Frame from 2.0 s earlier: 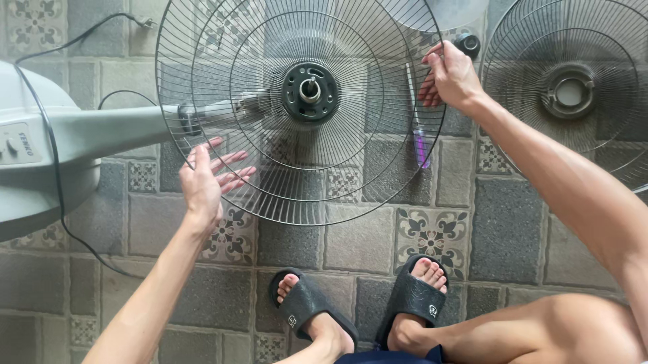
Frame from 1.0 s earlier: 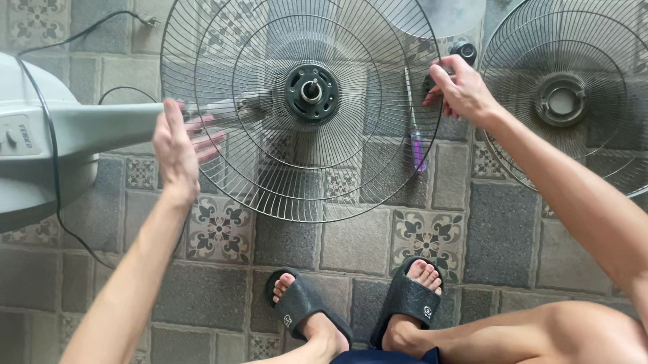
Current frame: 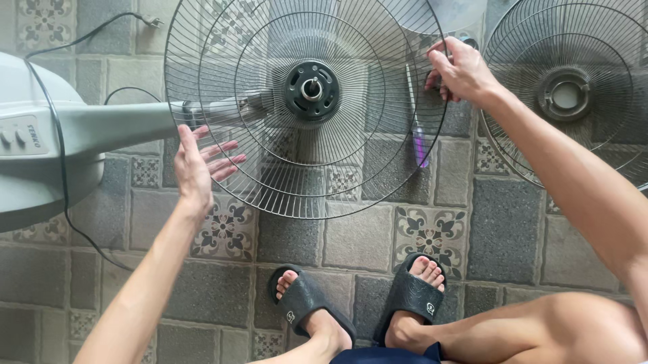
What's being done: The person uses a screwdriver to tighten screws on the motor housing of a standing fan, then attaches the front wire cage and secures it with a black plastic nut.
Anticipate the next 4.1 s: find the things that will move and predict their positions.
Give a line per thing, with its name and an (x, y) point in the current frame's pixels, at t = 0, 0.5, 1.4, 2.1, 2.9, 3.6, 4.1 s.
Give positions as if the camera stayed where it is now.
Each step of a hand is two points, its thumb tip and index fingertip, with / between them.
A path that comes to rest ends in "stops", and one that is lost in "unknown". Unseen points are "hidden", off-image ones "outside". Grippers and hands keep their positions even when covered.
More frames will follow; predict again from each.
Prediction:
left hand: (178, 127)/(207, 127) (167, 109)/(183, 101) (171, 121)/(189, 109) (157, 55)/(182, 53) (166, 105)/(196, 102) (153, 73)/(181, 71) (161, 78)/(183, 78)
right hand: (434, 55)/(432, 56) (431, 97)/(425, 95) (432, 83)/(422, 84) (413, 139)/(409, 136) (434, 61)/(429, 62) (430, 99)/(424, 98) (429, 82)/(428, 82)

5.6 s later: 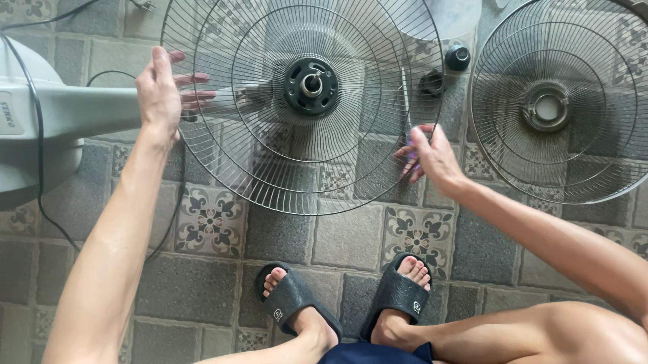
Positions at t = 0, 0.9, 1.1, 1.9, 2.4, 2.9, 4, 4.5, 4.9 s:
black-rimmed rear wire fan cage: (306, 81) (305, 81) (307, 83) (306, 84) (306, 91) (313, 90) (311, 101) (311, 95) (311, 91)
left hand: (154, 48)/(183, 55) (158, 67)/(183, 66) (155, 48)/(182, 47) (162, 41)/(188, 47) (308, 116)/(293, 73) (308, 117)/(302, 94) (302, 98)/(302, 99) (302, 103)/(300, 93) (302, 101)/(299, 87)
right hand: (419, 127)/(418, 126) (426, 127)/(423, 117) (417, 142)/(415, 135) (424, 130)/(417, 128) (378, 98)/(379, 68) (335, 112)/(336, 88) (334, 103)/(344, 105) (333, 100)/(341, 103) (321, 87)/(328, 86)

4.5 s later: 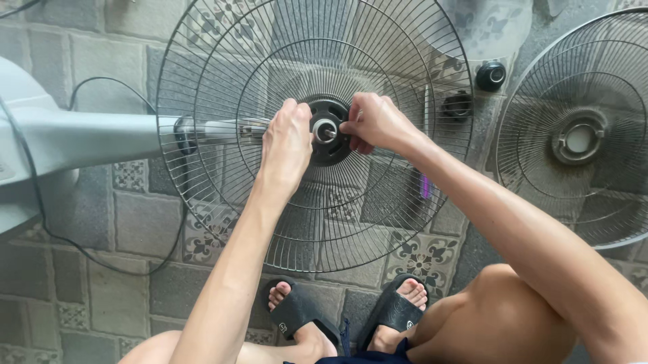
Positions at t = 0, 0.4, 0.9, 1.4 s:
right hand: (344, 124)/(353, 127) (331, 108)/(339, 105) (323, 115)/(331, 107) (322, 115)/(330, 110)

